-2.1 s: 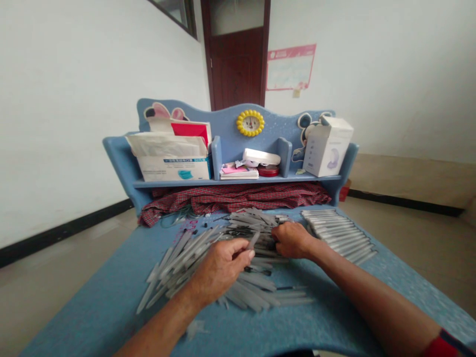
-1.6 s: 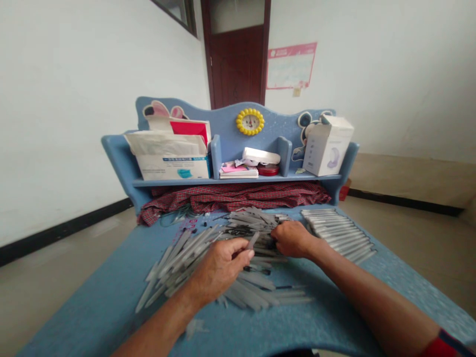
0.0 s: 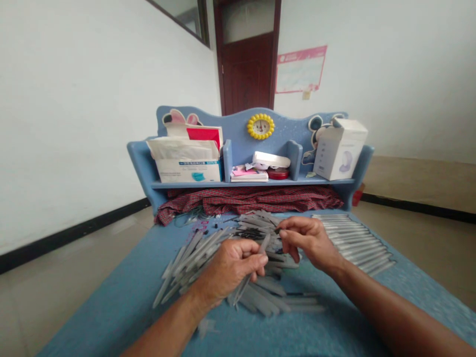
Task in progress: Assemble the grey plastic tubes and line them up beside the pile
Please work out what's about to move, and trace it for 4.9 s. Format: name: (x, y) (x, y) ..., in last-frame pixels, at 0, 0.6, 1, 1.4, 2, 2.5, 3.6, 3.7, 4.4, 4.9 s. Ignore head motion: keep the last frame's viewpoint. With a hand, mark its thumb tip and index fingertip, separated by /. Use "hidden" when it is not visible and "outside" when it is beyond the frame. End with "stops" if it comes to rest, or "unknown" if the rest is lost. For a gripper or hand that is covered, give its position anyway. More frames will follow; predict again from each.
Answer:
grey plastic pen tube: (254, 266) (260, 261) (261, 263) (265, 266) (265, 265) (262, 267) (261, 254) (262, 253) (262, 257) (261, 253)
thin pen refill with black end: (274, 229) (275, 242) (276, 250) hidden hidden hidden hidden hidden hidden hidden
left hand: (268, 259)/(266, 270) (269, 265)/(266, 279) (267, 269)/(263, 286) (268, 273)/(261, 291) (266, 271)/(260, 291) (267, 274)/(258, 292) (258, 259)/(258, 266) (259, 261)/(258, 265) (262, 264)/(259, 269) (258, 260)/(258, 268)
right hand: (279, 236)/(276, 236) (277, 244)/(277, 246) (278, 252)/(283, 257) (280, 259)/(290, 266) (279, 256)/(292, 267) (277, 261)/(280, 261) (271, 238)/(280, 259) (273, 242)/(278, 256) (276, 250)/(280, 257) (270, 239)/(280, 261)

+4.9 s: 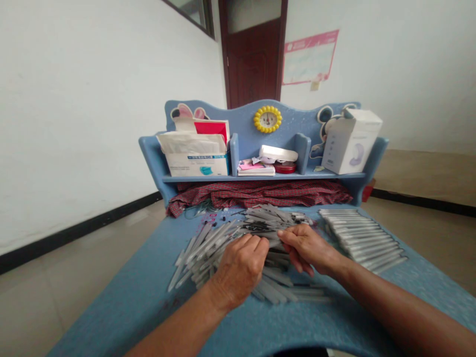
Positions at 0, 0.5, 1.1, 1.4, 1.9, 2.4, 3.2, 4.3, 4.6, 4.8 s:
grey plastic pen tube: (268, 244) (268, 242) (269, 242) (269, 245) (266, 241) (267, 244) (268, 245) (270, 252) stops
small black pen tip: hidden hidden hidden hidden hidden hidden (289, 238) (283, 246) stops
left hand: (265, 250)/(264, 258) (269, 251)/(266, 258) (269, 250)/(267, 257) (270, 250)/(267, 256) (267, 245)/(265, 254) (268, 249)/(264, 257) (268, 251)/(266, 258) (271, 256)/(269, 266) (272, 258)/(271, 271) (271, 257)/(269, 271)
right hand: (276, 231)/(286, 252) (276, 232)/(288, 252) (278, 229)/(289, 249) (280, 235)/(288, 244) (311, 249)/(304, 251) (313, 252)/(303, 250) (296, 241)/(294, 240) (287, 249)/(287, 250) (286, 254)/(288, 252) (286, 255)/(288, 251)

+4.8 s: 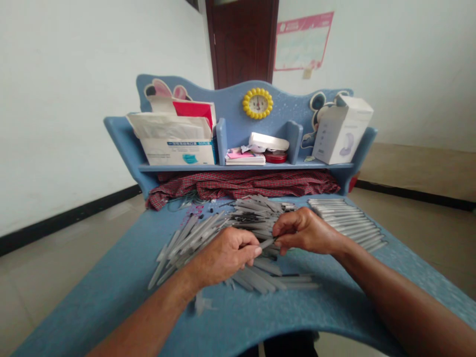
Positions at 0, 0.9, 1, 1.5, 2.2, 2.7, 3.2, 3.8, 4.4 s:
grey plastic pen tube: (260, 246) (260, 242) (260, 243) (260, 243) (262, 239) (262, 235) (257, 225) (247, 226) (238, 217)
left hand: (260, 249)/(257, 264) (261, 248)/(259, 257) (261, 249)/(259, 258) (261, 249)/(260, 258) (262, 247)/(262, 247) (258, 243)/(259, 244) (260, 235)/(253, 239) (255, 227)/(250, 232) (246, 216)/(244, 218)
right hand: (275, 247)/(277, 243) (275, 238)/(276, 239) (274, 238)/(281, 243) (273, 239)/(280, 244) (271, 231)/(289, 245) (276, 222)/(289, 237) (305, 232)/(302, 232) (303, 234)/(298, 237) (284, 240)/(283, 239)

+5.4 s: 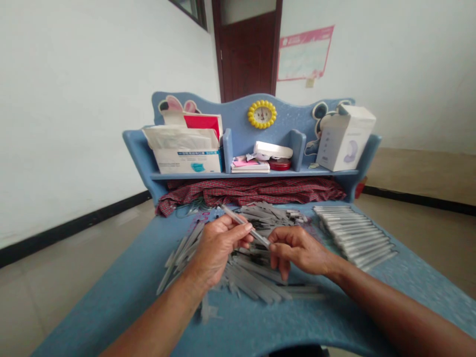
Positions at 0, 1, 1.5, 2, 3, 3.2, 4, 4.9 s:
grey plastic pen tube: (245, 226) (247, 229) (256, 240) (262, 249) (330, 207) hidden hidden hidden
translucent grey pen cap: (267, 244) (267, 236) (269, 261) (260, 255) hidden hidden hidden hidden
left hand: (254, 226)/(249, 226) (256, 227)/(252, 229) (258, 226)/(247, 240) (267, 234)/(260, 255) (269, 243)/(262, 265) (269, 242)/(261, 264) (262, 236)/(254, 255) (263, 243)/(270, 234)
right hand: (270, 250)/(270, 255) (268, 239)/(270, 248) (269, 245)/(257, 225) (270, 251)/(264, 246) (323, 209)/(320, 204) unknown

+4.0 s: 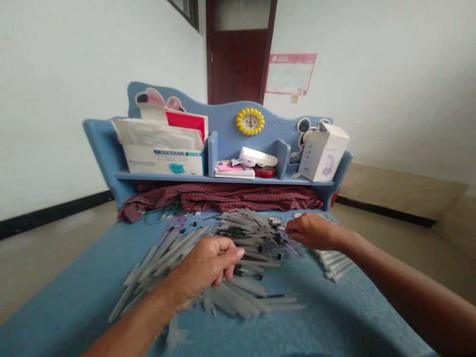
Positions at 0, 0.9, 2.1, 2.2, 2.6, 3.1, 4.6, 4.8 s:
left hand: (245, 248)/(235, 268) (245, 256)/(253, 245) (221, 243)/(229, 241) (221, 243)/(228, 242) (217, 241)/(221, 242) (221, 248)/(224, 250) (248, 256)/(251, 258) (250, 262)/(254, 264)
right hand: (292, 234)/(294, 237) (260, 254)/(261, 259) (269, 240)/(271, 246) (270, 238)/(272, 244) (271, 236)/(275, 242) (278, 232)/(276, 236) (274, 245)/(271, 242) (271, 243)/(268, 240)

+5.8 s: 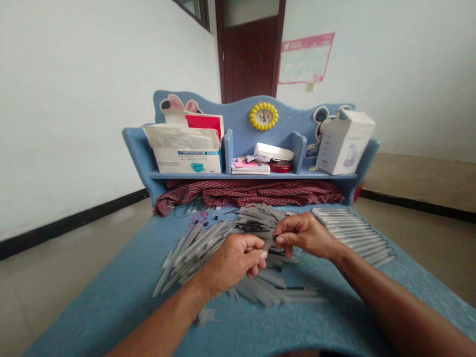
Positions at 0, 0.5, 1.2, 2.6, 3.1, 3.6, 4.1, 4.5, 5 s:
grey plastic pen tube: (264, 248) (265, 245) (264, 245) (263, 244) (255, 231) (256, 233) hidden hidden hidden
left hand: (269, 255)/(268, 264) (265, 255)/(266, 262) (264, 255)/(264, 262) (261, 250)/(262, 249) (253, 238)/(256, 236) (253, 240)/(255, 240) (255, 246)/(258, 246) (233, 216)/(234, 213) (238, 233)/(239, 238)
right hand: (277, 243)/(278, 243) (273, 235)/(286, 250) (274, 237)/(286, 249) (270, 235)/(285, 248) (283, 220)/(293, 230) (281, 225)/(279, 218) (275, 239)/(269, 235) (282, 228)/(283, 227) (284, 227)/(285, 226)

